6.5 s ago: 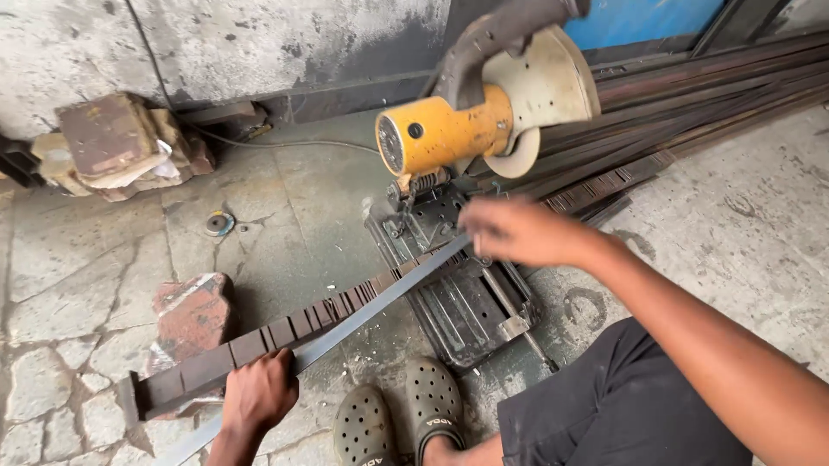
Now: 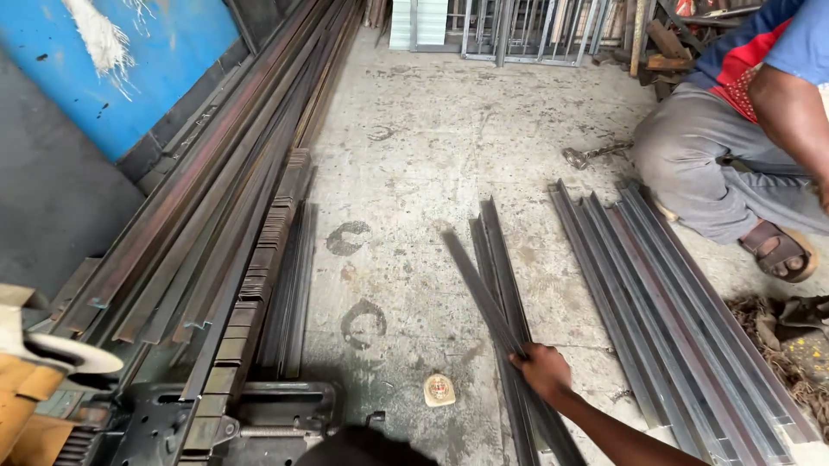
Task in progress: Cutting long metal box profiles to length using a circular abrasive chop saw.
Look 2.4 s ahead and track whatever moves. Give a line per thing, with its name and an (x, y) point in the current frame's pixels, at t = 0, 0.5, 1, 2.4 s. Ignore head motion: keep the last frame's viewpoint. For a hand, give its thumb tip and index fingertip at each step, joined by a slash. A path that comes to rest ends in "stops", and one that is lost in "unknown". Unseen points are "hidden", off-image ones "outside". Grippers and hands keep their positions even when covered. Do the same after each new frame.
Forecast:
short grey steel profile: (513, 349) (491, 324) (360, 292) (360, 292)
long grey steel profile: (253, 233) (253, 233) (202, 244) (157, 206)
orange abrasive chop saw: (32, 395) (32, 395) (32, 395) outside
right hand: (510, 356)/(521, 360) (505, 333)/(516, 325) (252, 316)/(252, 310) (184, 318)/(195, 318)

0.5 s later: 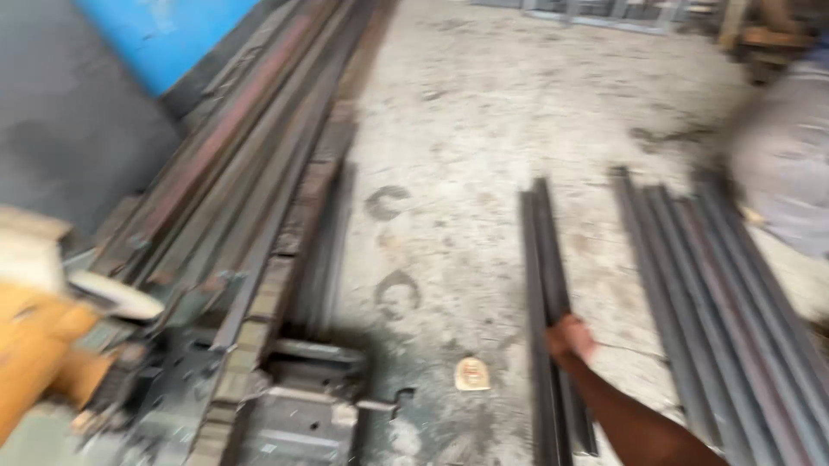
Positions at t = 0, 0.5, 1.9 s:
short grey steel profile: (565, 317) (459, 268) (459, 268)
long grey steel profile: (290, 181) (280, 194) (246, 149)
orange abrasive chop saw: (39, 337) (39, 337) (9, 346)
right hand: (565, 325)/(579, 320) (314, 272)/(313, 266) (252, 265)/(262, 266)

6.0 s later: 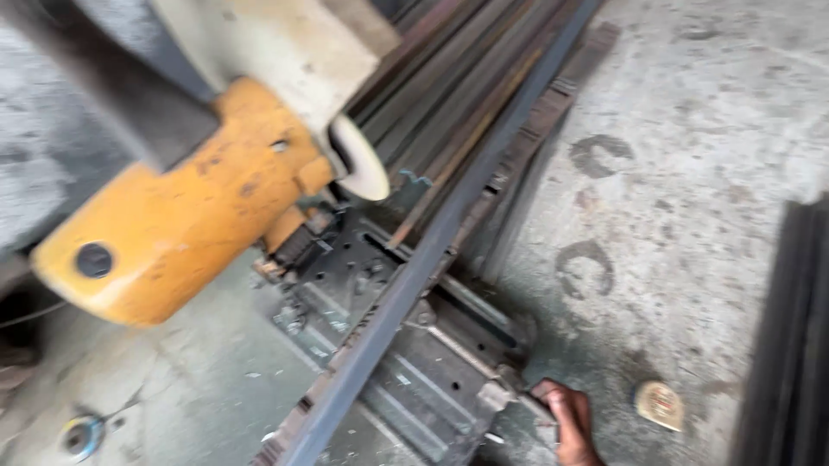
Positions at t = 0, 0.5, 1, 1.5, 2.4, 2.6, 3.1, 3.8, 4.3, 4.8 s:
long grey steel profile: hidden hidden (414, 250) (346, 314) (315, 340) (361, 299) (399, 237) (386, 296) stops
metal vise screw handle: (544, 408) (541, 397) (521, 388) (523, 387) (517, 361) (530, 381) (520, 393) (519, 391) (523, 395) (528, 385)
right hand: (558, 394)/(535, 405) (560, 367)/(539, 386) (526, 350)/(518, 371) (525, 348)/(520, 364) (528, 346)/(516, 341) (521, 334)/(515, 337) (512, 342)/(505, 345) (512, 343)/(505, 347) (515, 340)/(508, 347) (525, 339)/(519, 340)

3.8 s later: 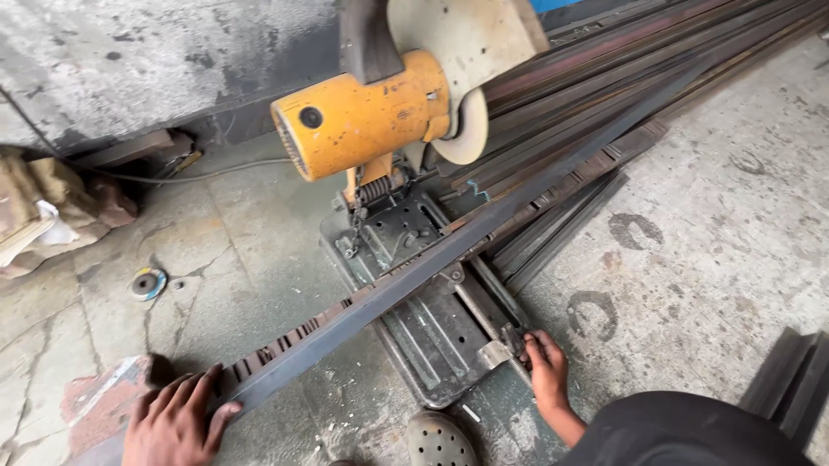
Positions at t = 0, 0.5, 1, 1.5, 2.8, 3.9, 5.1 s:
long grey steel profile: (447, 252) (442, 256) (444, 255) (434, 267) (449, 238) (425, 248) (427, 255)
left hand: (234, 401)/(209, 364) (231, 389)/(204, 372) (230, 408)/(202, 372) (232, 405)/(200, 372) (233, 391)/(201, 377) (231, 383)/(202, 364) (229, 392)/(198, 373)
right hand: (528, 338)/(521, 340) (531, 338)/(523, 342) (537, 346)/(531, 345) (535, 346)/(524, 362) (533, 355)/(533, 372) unknown

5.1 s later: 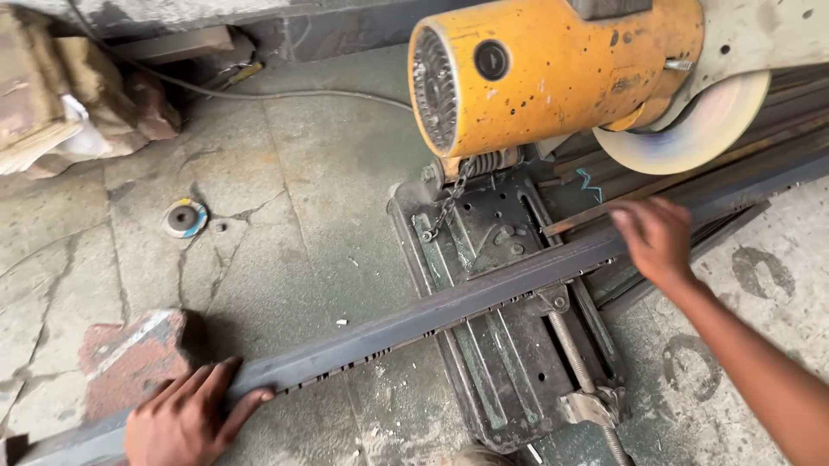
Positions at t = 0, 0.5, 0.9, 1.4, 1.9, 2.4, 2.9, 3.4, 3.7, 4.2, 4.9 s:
long grey steel profile: (531, 274) (499, 307) (482, 318) (474, 319) (473, 315) (463, 327) (440, 339) (449, 318) (441, 320) (442, 317) (435, 318)
orange abrasive chop saw: (583, 71) (583, 71) (584, 146) (586, 264) (580, 305) (572, 320) (564, 295) (562, 302) (559, 307) (559, 308) (553, 306)
left hand: (268, 396)/(233, 359) (269, 396)/(233, 368) (258, 392)/(223, 379) (267, 393)/(242, 380) (257, 345)/(231, 364) (151, 344)/(184, 315) (372, 313)/(346, 287) (411, 366)/(378, 329) (373, 345)/(416, 331) (412, 336)/(378, 316) (410, 343)/(393, 320)

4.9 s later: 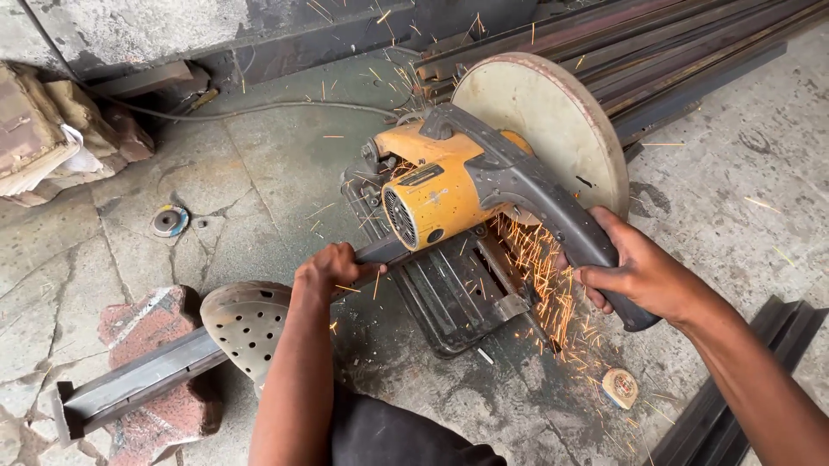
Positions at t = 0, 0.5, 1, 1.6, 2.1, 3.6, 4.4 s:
orange abrasive chop saw: (466, 190) (467, 190) (469, 192) (471, 193) (472, 196) (470, 207) (469, 207)
right hand: (577, 276)/(569, 212) (577, 279)/(569, 217) (576, 286)/(566, 224) (576, 290)/(568, 222) (576, 295)/(566, 232) (570, 309)/(561, 254) (569, 313)/(559, 251)

